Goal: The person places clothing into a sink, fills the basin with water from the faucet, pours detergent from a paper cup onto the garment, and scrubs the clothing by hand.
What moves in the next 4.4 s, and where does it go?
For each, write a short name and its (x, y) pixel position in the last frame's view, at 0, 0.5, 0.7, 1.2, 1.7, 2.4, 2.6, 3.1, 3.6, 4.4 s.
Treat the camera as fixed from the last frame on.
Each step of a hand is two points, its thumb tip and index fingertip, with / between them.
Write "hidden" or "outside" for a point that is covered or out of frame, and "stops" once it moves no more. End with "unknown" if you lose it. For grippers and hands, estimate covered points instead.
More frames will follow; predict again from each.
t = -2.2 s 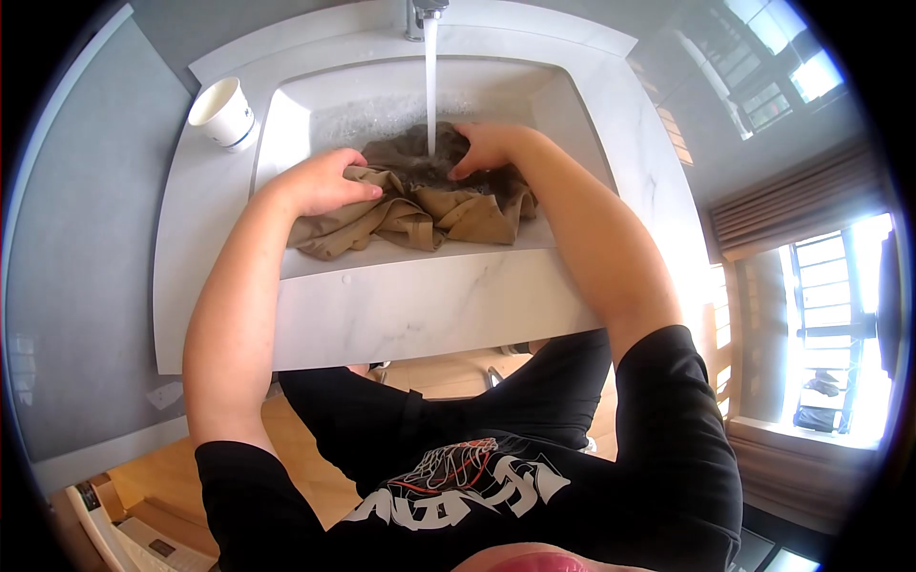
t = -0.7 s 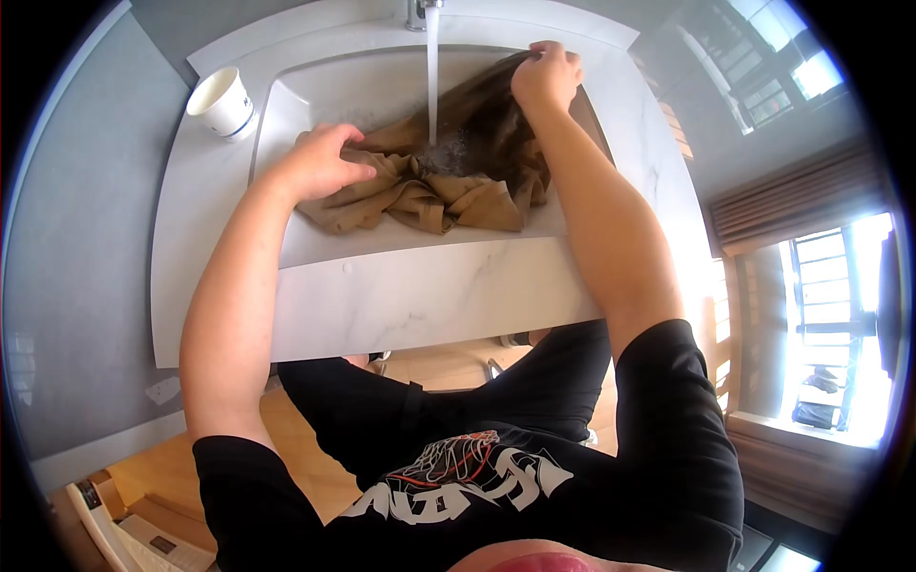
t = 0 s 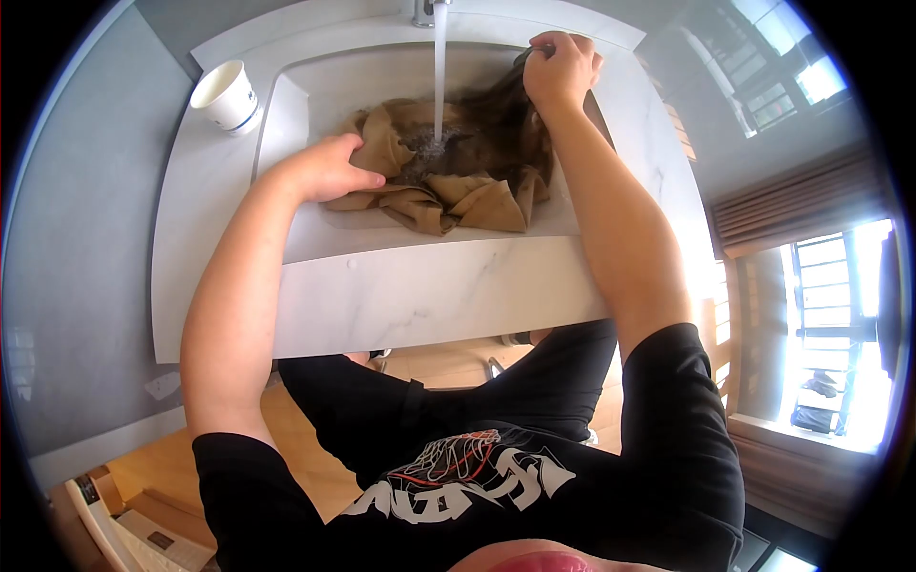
right hand: (540, 54)/(532, 45) (461, 124)/(474, 83) (451, 148)/(445, 96) (459, 152)/(433, 104) unknown

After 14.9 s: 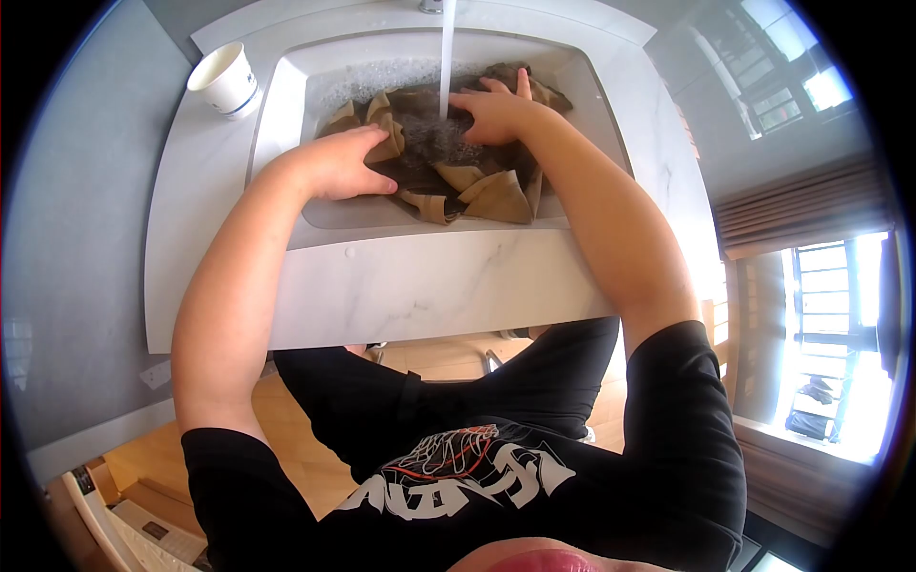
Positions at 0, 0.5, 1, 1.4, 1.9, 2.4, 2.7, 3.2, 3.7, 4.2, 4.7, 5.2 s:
brown garment: (448, 153) (448, 153) (447, 153) (446, 152) (448, 152) (445, 151) (446, 151) (440, 151) (442, 144) (441, 143) (436, 135) (442, 145)

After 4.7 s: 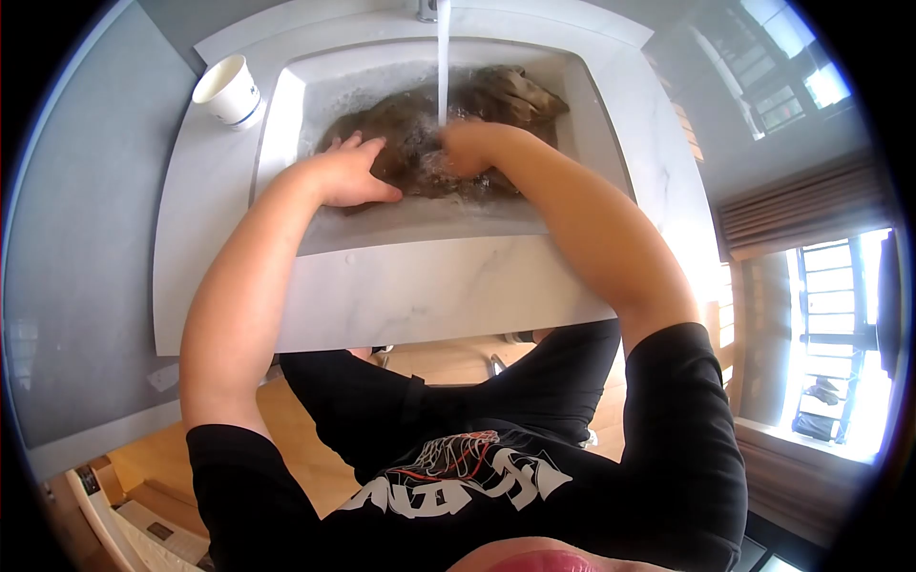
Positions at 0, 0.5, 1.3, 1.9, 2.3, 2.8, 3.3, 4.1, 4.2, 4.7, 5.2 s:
brown garment: (437, 143) (442, 153) (445, 152) (424, 150) (418, 151) (438, 134) (455, 149) (435, 157) (437, 154) (448, 138) (432, 148)
left hand: (395, 199)/(377, 138) (397, 197)/(378, 142) (379, 167)/(376, 138) (408, 177)/(375, 94) (406, 187)/(400, 115) (395, 136)/(396, 100) (388, 171)/(400, 119) (398, 168)/(372, 160) (389, 166)/(367, 160) (426, 138)/(427, 96) (414, 167)/(390, 111)
right hand: (438, 177)/(439, 143) (471, 105)/(483, 85) (468, 122)/(478, 95) (425, 196)/(415, 102) (436, 169)/(432, 109) (447, 126)/(454, 85) outside (483, 154)/(474, 118) (489, 139)/(484, 111) (483, 84)/(461, 71) (460, 162)/(468, 94)

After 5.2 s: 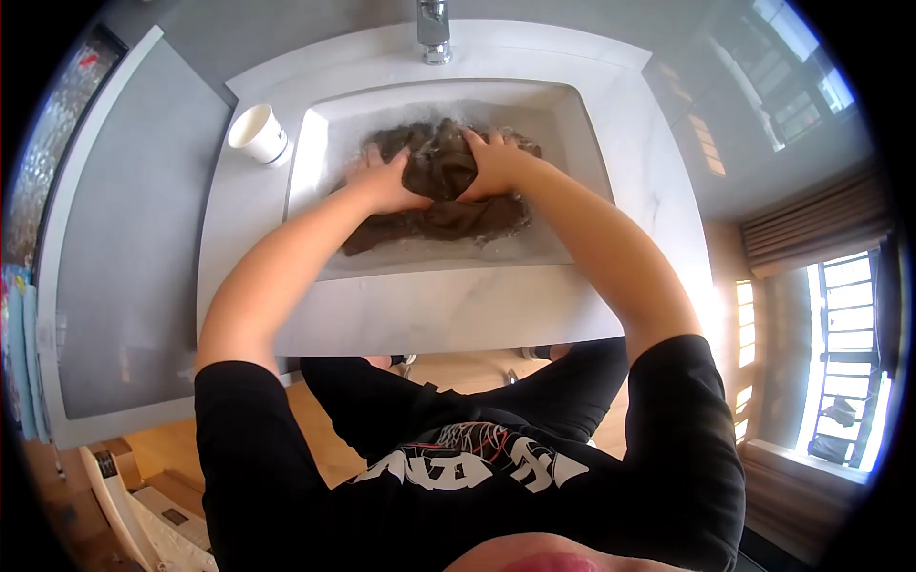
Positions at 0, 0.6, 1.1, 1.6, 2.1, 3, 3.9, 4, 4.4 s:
brown garment: (439, 183) (437, 197) (445, 191) (442, 185) (445, 180) (446, 153) (451, 136) (454, 142) (474, 163)
left hand: (424, 201)/(403, 149) (392, 228)/(433, 175) (426, 218)/(442, 167) (416, 214)/(397, 143) (431, 227)/(444, 153) (435, 179)/(426, 126) (425, 133)/(397, 98) (426, 139)/(401, 106) (423, 202)/(402, 153)
right hand: (464, 196)/(472, 131) (489, 227)/(457, 160) (466, 212)/(459, 163) (487, 214)/(468, 164) (465, 216)/(454, 144) (465, 156)/(452, 126) (488, 101)/(485, 83) (499, 103)/(498, 88) (533, 118)/(505, 83)

